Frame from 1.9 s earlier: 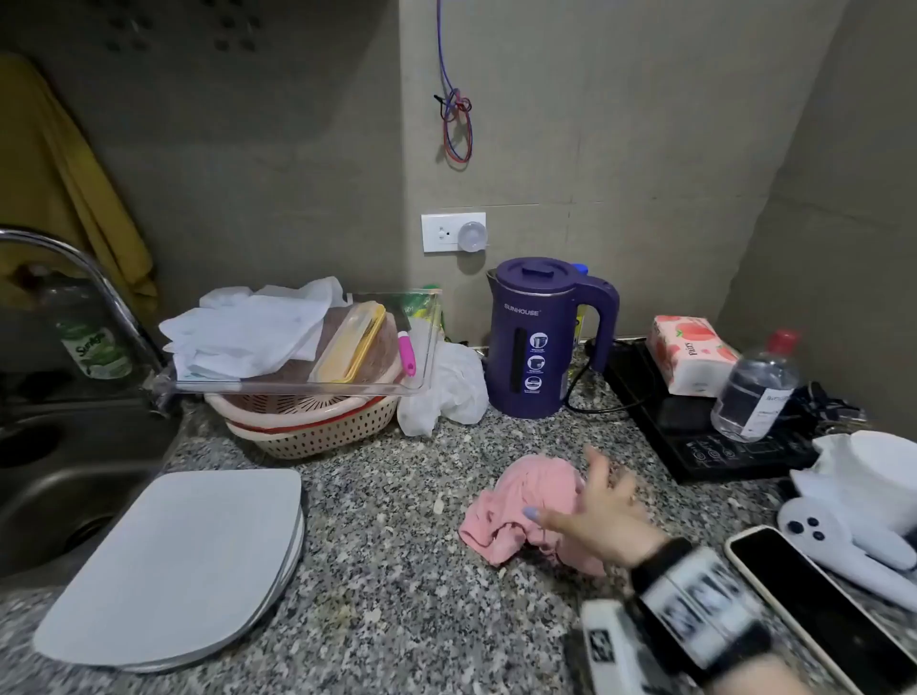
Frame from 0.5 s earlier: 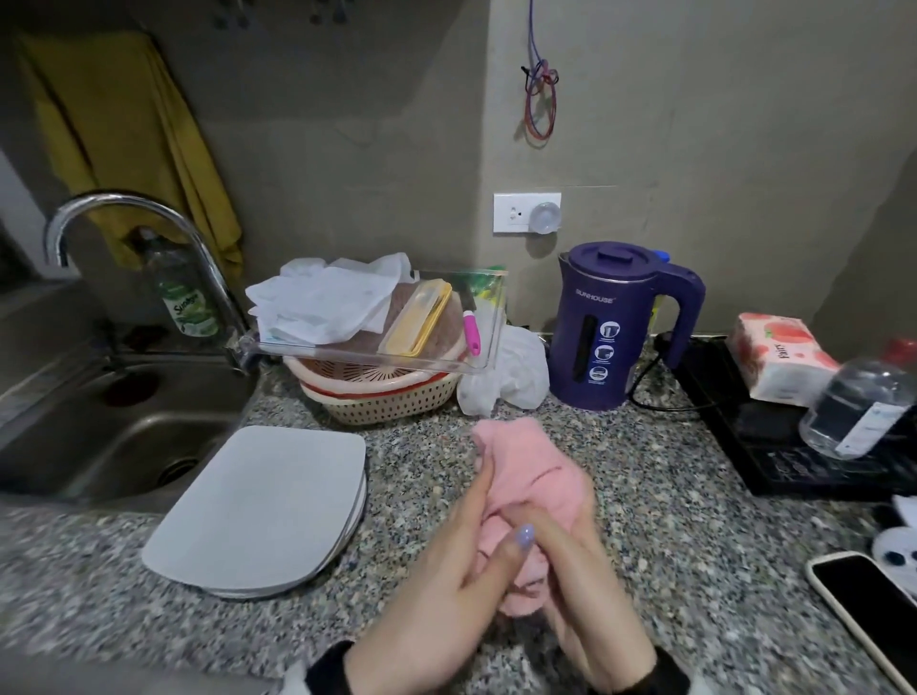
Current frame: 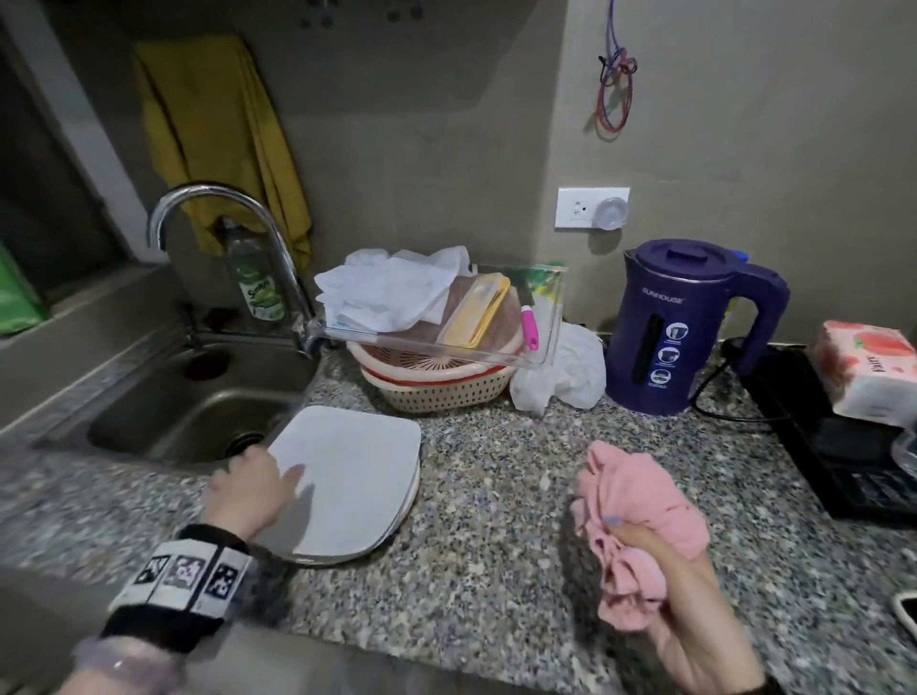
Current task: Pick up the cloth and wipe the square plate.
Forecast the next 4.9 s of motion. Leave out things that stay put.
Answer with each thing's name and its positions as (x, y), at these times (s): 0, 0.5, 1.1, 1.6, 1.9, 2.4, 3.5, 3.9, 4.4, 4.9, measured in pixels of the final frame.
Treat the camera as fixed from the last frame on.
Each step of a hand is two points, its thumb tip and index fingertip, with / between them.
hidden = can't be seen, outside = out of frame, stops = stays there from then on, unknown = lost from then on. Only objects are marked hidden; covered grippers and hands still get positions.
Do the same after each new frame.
pink cloth: (638, 527) (637, 530) (592, 559) (643, 599) (709, 537) (710, 485) (563, 438) (598, 405) (500, 545) (587, 450)
white square plate: (341, 480) (335, 482) (324, 482) (500, 518) (554, 516) (540, 515) (547, 510) (560, 497) (574, 486) (543, 505)
left hand: (303, 464)/(266, 463) (265, 502)/(231, 529) (240, 512)/(237, 506) (391, 542)/(390, 524) (464, 532)/(460, 497) (409, 492)/(434, 476) (442, 482)/(460, 478) (432, 480)/(456, 492) (438, 480)/(476, 482) (425, 482)/(447, 473)
right hand: (600, 540)/(584, 499) (609, 526)/(593, 496) (559, 559)/(566, 517) (635, 510)/(589, 501) (645, 547)/(634, 458) (669, 474)/(673, 450) (590, 501)/(541, 423) (614, 463)/(567, 384) (512, 593)/(465, 524) (597, 508)/(556, 428)

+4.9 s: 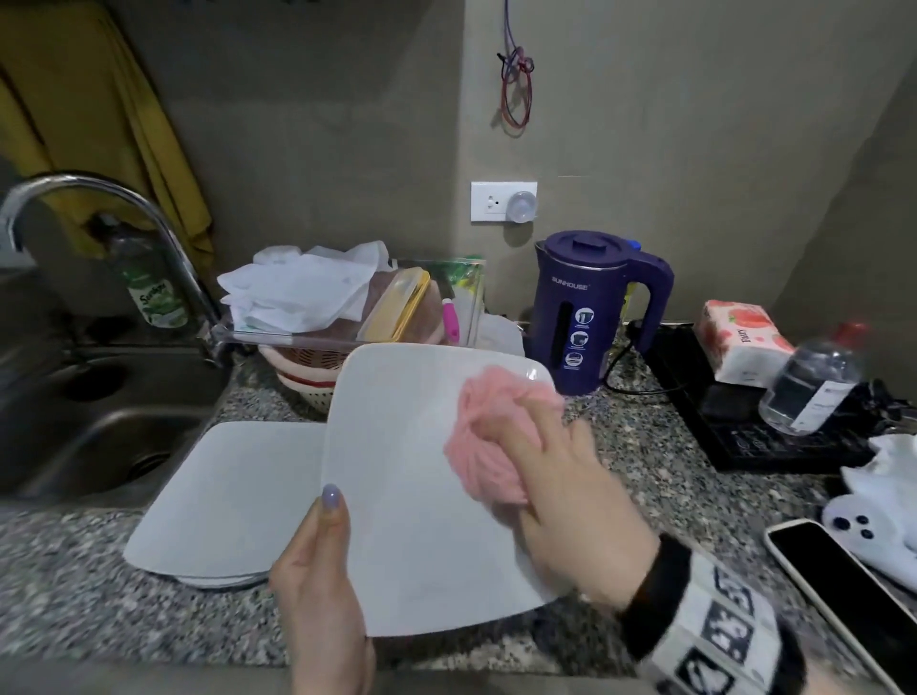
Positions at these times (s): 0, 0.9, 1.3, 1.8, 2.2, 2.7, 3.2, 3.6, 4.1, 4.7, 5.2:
pink cloth: (499, 433) (414, 451) (409, 445) (402, 516) (410, 570) (426, 386) (415, 407) (394, 415) (514, 465) (383, 610) (395, 479)
white square plate: (441, 487) (455, 449) (467, 452) (447, 462) (417, 452) (436, 475) (445, 472) (432, 482) (401, 472) (412, 467) (432, 463)
left hand: (339, 483)/(362, 470) (350, 462)/(395, 484) (363, 454)/(396, 468) (333, 471)/(371, 495) (309, 465)/(332, 448) (326, 480)/(354, 455) (336, 468)/(376, 463) (322, 484)/(361, 476) (284, 484)/(318, 459) (295, 471)/(342, 481) (322, 472)/(364, 475)
right hand: (512, 487)/(468, 414) (444, 509)/(389, 437) (439, 506)/(386, 425) (461, 560)/(370, 501) (467, 624)/(373, 566) (465, 437)/(402, 377) (434, 464)/(397, 376) (444, 483)/(391, 395) (535, 550)/(499, 461) (432, 681)/(349, 619) (427, 554)/(369, 455)

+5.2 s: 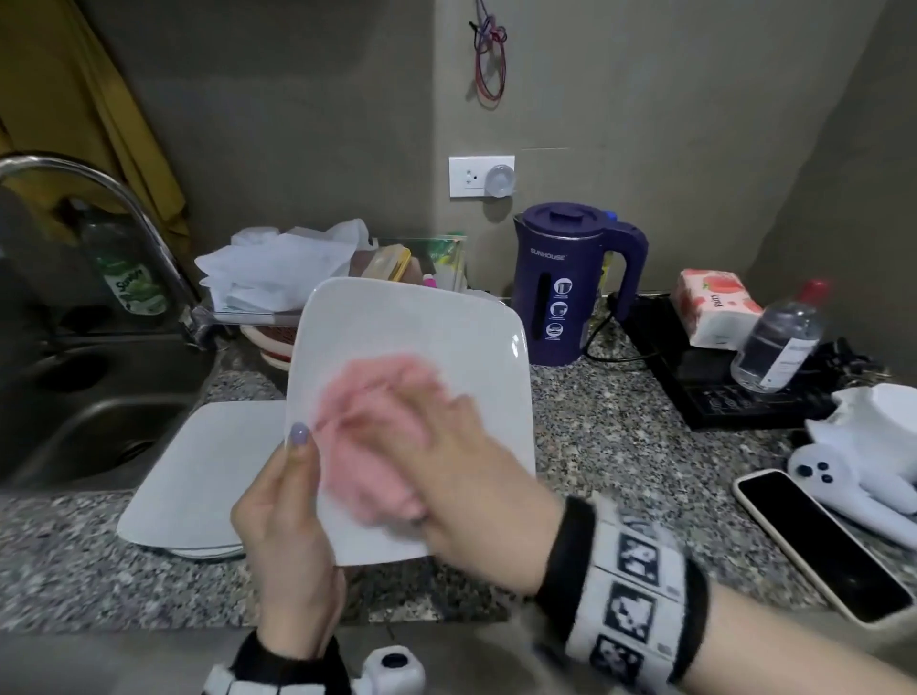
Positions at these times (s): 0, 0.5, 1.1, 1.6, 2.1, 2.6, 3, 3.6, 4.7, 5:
pink cloth: (375, 436) (561, 388) (452, 402) (376, 381) (515, 371) (387, 435) (383, 404) (363, 364) (488, 463) (442, 321)
white square plate: (410, 418) (409, 417) (422, 410) (452, 435) (416, 433) (437, 420) (416, 424) (429, 405) (386, 418) (410, 427)
left hand: (304, 431)/(344, 430) (283, 441)/(317, 406) (314, 432)/(337, 399) (365, 429)/(393, 453) (314, 439)/(345, 420) (332, 426)/(369, 426) (318, 439)/(348, 434) (320, 415)/(358, 425) (289, 437)/(324, 421) (297, 447)/(338, 426)
right hand: (409, 505)/(348, 413) (521, 416)/(531, 354) (489, 457)/(432, 394) (398, 462)/(356, 382) (528, 427)/(501, 348) (427, 495)/(367, 413) (423, 485)/(385, 397) (411, 429)/(356, 361) (534, 506)/(462, 441) (479, 378)/(427, 313)

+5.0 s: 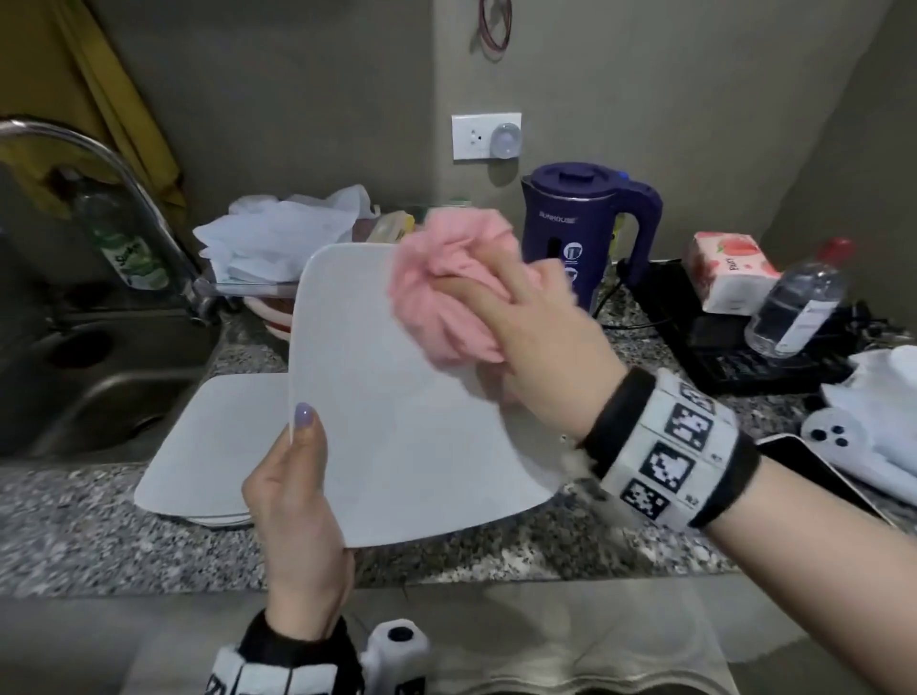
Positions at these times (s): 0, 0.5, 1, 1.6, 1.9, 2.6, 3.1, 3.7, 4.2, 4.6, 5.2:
pink cloth: (454, 284) (476, 388) (356, 385) (477, 412) (528, 388) (397, 517) (370, 376) (435, 379) (514, 372) (425, 377) (430, 337)
white square plate: (424, 393) (408, 381) (453, 404) (407, 392) (385, 387) (420, 370) (457, 396) (425, 389) (397, 384) (417, 399) (444, 373)
left hand: (310, 413)/(350, 392) (301, 401)/(335, 383) (343, 419)/(374, 434) (301, 414)/(331, 394) (277, 415)/(313, 387) (295, 405)/(333, 417) (349, 415)/(374, 435) (307, 411)/(348, 399) (295, 409)/(325, 384) (309, 423)/(344, 406) (338, 394)/(377, 387)
right hand: (494, 342)/(438, 276) (493, 451)/(448, 346) (395, 464)/(338, 391) (497, 463)/(450, 372) (552, 472)/(508, 374) (454, 559)/(386, 517) (416, 450)/(354, 364) (468, 449)/(426, 356) (528, 434)/(494, 357) (465, 449)/(422, 377) (454, 413)/(422, 339)

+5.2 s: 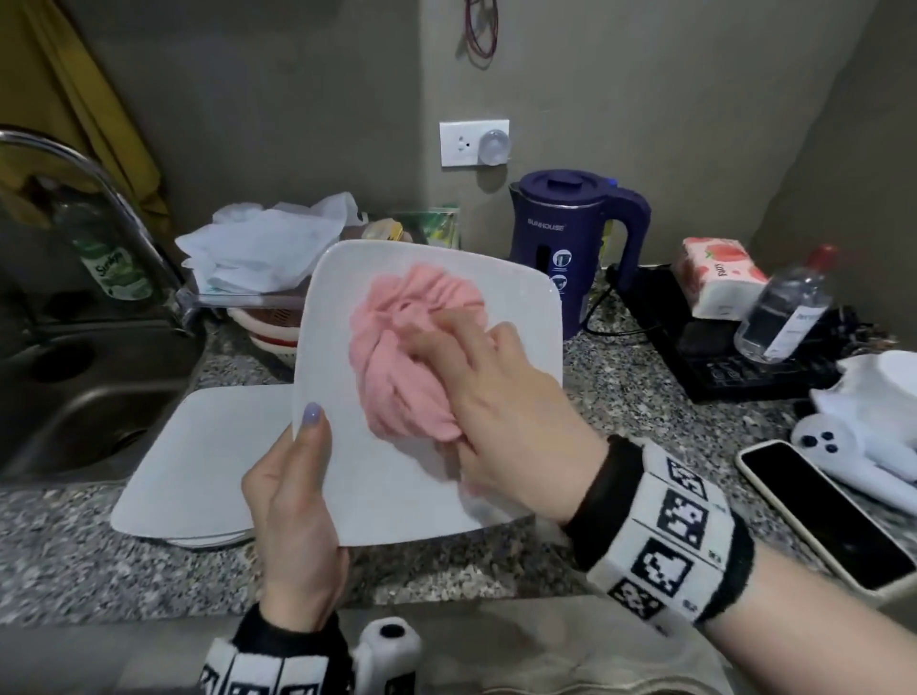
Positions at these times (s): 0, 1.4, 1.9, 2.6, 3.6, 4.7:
pink cloth: (413, 353) (508, 413) (496, 328) (609, 427) (392, 440) (377, 456)
white square plate: (427, 390) (379, 400) (386, 420) (454, 434) (459, 451) (449, 448)
left hand: (317, 414)/(357, 405) (276, 433)/(311, 412) (271, 446)/(308, 408) (311, 436)/(358, 398) (358, 452)/(375, 418) (323, 460)/(360, 441)
right hand: (438, 431)/(404, 355) (526, 476)/(495, 405) (505, 389)/(484, 309) (572, 444)/(562, 429) (395, 517)/(376, 447) (398, 505)/(347, 445)

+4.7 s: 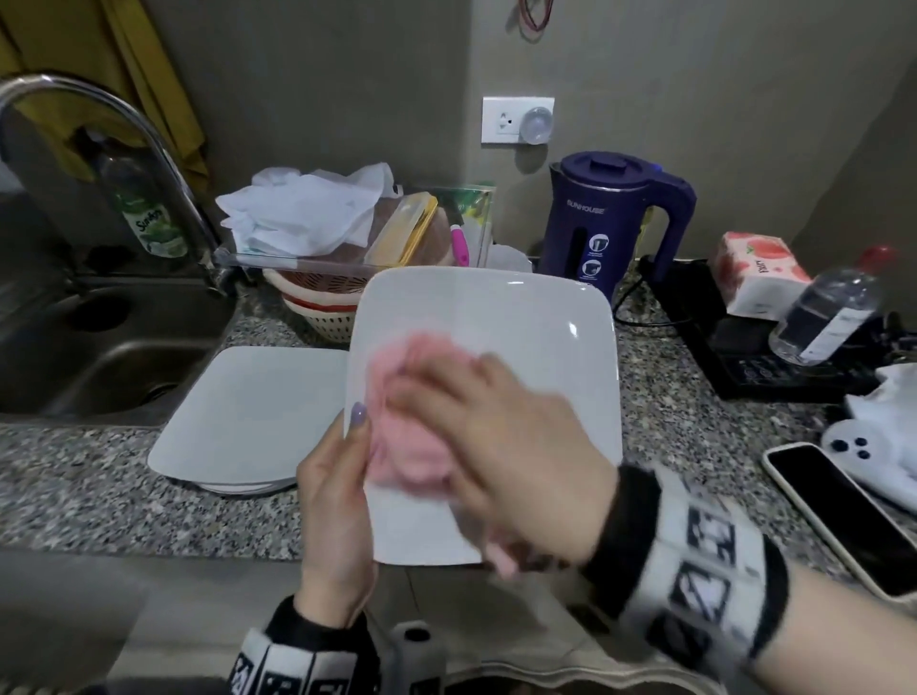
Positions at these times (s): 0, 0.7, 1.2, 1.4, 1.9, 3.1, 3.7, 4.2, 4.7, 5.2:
pink cloth: (417, 413) (398, 483) (430, 499) (543, 375) (477, 374) (474, 329) (612, 409) (690, 439) (703, 456) (511, 356)
white square plate: (484, 413) (455, 383) (439, 381) (413, 386) (417, 395) (437, 383) (424, 373) (493, 391) (504, 414) (502, 432)
left hand: (363, 413)/(397, 400) (344, 391)/(380, 398) (323, 399)/(346, 378) (309, 404)/(323, 368) (329, 405)/(351, 374) (330, 395)/(366, 382) (305, 388)/(326, 360) (333, 386)/(396, 364) (342, 407)/(384, 374) (395, 432)/(433, 411)
right hand: (435, 461)/(388, 400) (423, 547)/(362, 478) (474, 576)/(435, 536) (549, 416)/(523, 365) (475, 398)/(451, 311) (485, 357)/(453, 262) (570, 412)/(580, 336) (629, 416)/(621, 390) (631, 448)/(626, 410) (480, 455)/(521, 366)

